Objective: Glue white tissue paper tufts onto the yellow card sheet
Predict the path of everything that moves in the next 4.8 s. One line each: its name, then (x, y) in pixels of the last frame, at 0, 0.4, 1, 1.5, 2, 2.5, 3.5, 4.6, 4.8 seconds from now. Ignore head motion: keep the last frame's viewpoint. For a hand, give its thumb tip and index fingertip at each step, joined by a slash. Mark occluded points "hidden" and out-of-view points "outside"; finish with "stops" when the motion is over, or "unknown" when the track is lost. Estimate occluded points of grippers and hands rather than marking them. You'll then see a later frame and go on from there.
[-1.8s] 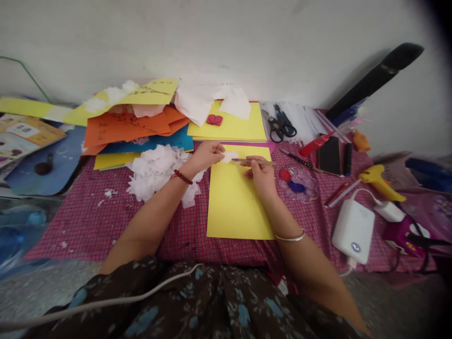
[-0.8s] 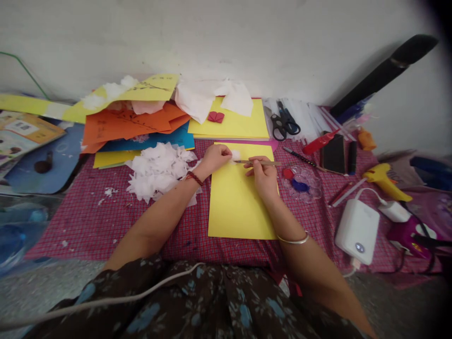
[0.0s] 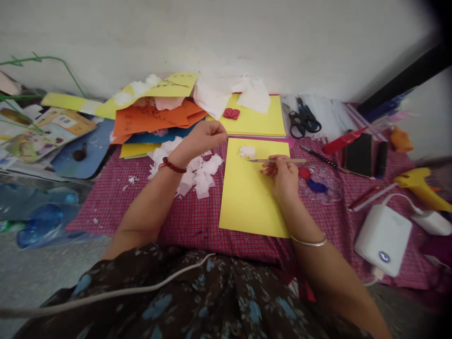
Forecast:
thin wooden stick: (278, 160) (273, 162) (274, 162) (275, 161) (274, 161) (271, 158) (270, 157) (263, 159) (259, 164)
small white tissue piece: hidden (217, 160) (215, 159) (228, 161) (229, 166) (232, 161) (246, 153) stops
small white tissue piece: hidden hidden hidden hidden (227, 175) (232, 185) stops
left hand: (224, 139)/(225, 142) (207, 170)/(213, 170) (211, 162)/(212, 165) (226, 161)/(224, 160) (226, 166)/(226, 167) (229, 162)/(227, 165) (239, 153)/(241, 155) (241, 152)/(241, 154) (240, 146)/(240, 151)
right hand: (277, 153)/(272, 157) (272, 155)/(267, 159) (272, 154)/(267, 159) (273, 155)/(268, 159) (273, 156)/(268, 159) (269, 154)/(264, 156) (269, 153)/(264, 153) (261, 157)/(254, 158) (255, 163)/(248, 161)

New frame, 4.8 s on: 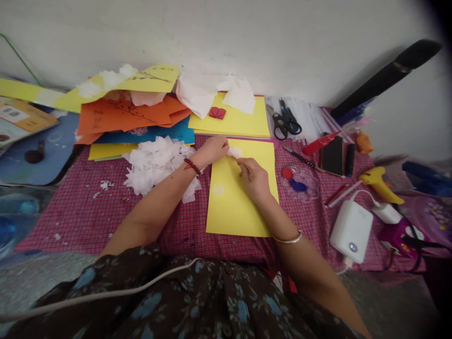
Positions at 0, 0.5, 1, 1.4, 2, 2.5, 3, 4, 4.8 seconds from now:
thin wooden stick: (245, 167) (248, 167) (259, 162) (257, 161) (257, 160) (256, 160) (256, 158) (250, 162) (259, 165)
small white tissue piece: (218, 189) (218, 189) (218, 189) (218, 189) (218, 189) (218, 187) (232, 159) (232, 153) hidden
left hand: (226, 148)/(226, 152) (220, 185)/(224, 184) (217, 170)/(221, 172) (218, 185)/(217, 184) (212, 175)/(214, 178) (211, 188)/(210, 191) (224, 156)/(224, 160) (226, 150)/(226, 153) (190, 169)/(191, 173)
right hand: (241, 165)/(234, 163) (243, 165)/(237, 162) (257, 158)/(252, 160) (255, 157)/(250, 158) (255, 156)/(250, 156) (254, 156)/(249, 157) (255, 156)/(250, 156) (248, 161)/(242, 161) (257, 159)/(252, 162)

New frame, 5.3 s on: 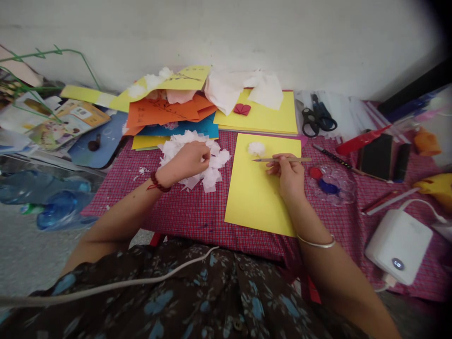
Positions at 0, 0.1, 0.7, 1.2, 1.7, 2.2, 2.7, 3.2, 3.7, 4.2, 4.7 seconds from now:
small white tissue piece: hidden hidden hidden hidden hidden (217, 147) (249, 143) (259, 147) (246, 148) (242, 151) (248, 152)
left hand: (205, 160)/(205, 163) (207, 161)/(208, 161) (211, 151)/(211, 156) (210, 159)/(214, 161) (210, 158)/(217, 160) (212, 154)/(213, 157) (247, 143)/(247, 141) (259, 143)/(258, 141) (243, 147)/(243, 148) (239, 150)/(239, 152) (244, 150)/(244, 153)

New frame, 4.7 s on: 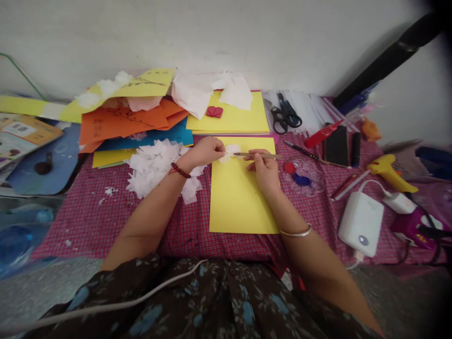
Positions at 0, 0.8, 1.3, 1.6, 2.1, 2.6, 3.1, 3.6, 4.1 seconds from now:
small white tissue piece: (225, 156) (234, 153) (234, 152) (229, 151) hidden hidden hidden hidden hidden
small white tissue piece: hidden hidden hidden hidden (202, 162) (202, 162) (203, 162) (215, 150) (228, 161)
left hand: (221, 155)/(221, 157) (228, 154)/(229, 156) (229, 152)/(229, 153) (224, 146)/(226, 148) (196, 142)/(197, 145) (200, 168)/(199, 163) (202, 161)/(198, 163) (209, 150)/(213, 152) (221, 160)/(226, 160)
right hand: (254, 151)/(250, 153) (261, 148)/(256, 151) (253, 153)/(248, 155) (247, 159)/(240, 159) (258, 154)/(254, 157) (256, 154)/(252, 158) (257, 154)/(253, 158) (261, 152)/(257, 156) (257, 150)/(253, 154)

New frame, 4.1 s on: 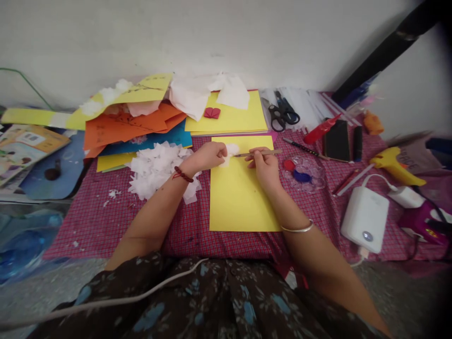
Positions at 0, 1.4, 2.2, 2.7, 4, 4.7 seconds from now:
thin wooden stick: (258, 153) (254, 154) (257, 155) (257, 158) (262, 154) (250, 158)
small white tissue piece: (226, 160) (230, 151) (229, 151) hidden hidden hidden
left hand: (219, 160)/(224, 160) (221, 151)/(226, 150) (219, 148)/(224, 147) (186, 152)/(190, 149) (227, 155)/(230, 154) (222, 159)/(228, 155)
right hand: (254, 148)/(251, 152) (252, 151)/(247, 153) (256, 150)/(252, 154) (253, 153)/(250, 157) (260, 149)/(255, 152) (247, 155)/(242, 158)

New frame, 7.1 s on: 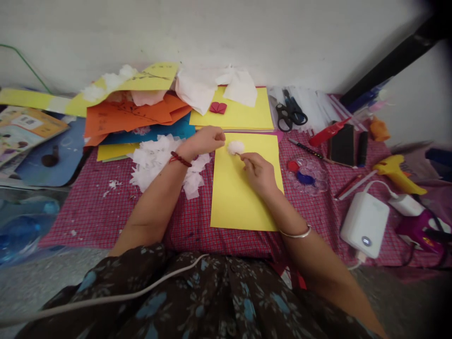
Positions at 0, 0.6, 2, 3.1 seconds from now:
thin wooden stick: (250, 161) (262, 157) (266, 155) (262, 154)
left hand: (221, 141)/(222, 141) (184, 149)/(187, 147) (217, 170)/(223, 171) (211, 180)/(216, 176)
right hand: (248, 159)/(242, 158) (258, 153)/(254, 156) (262, 148)/(257, 153) (258, 148)/(253, 152)

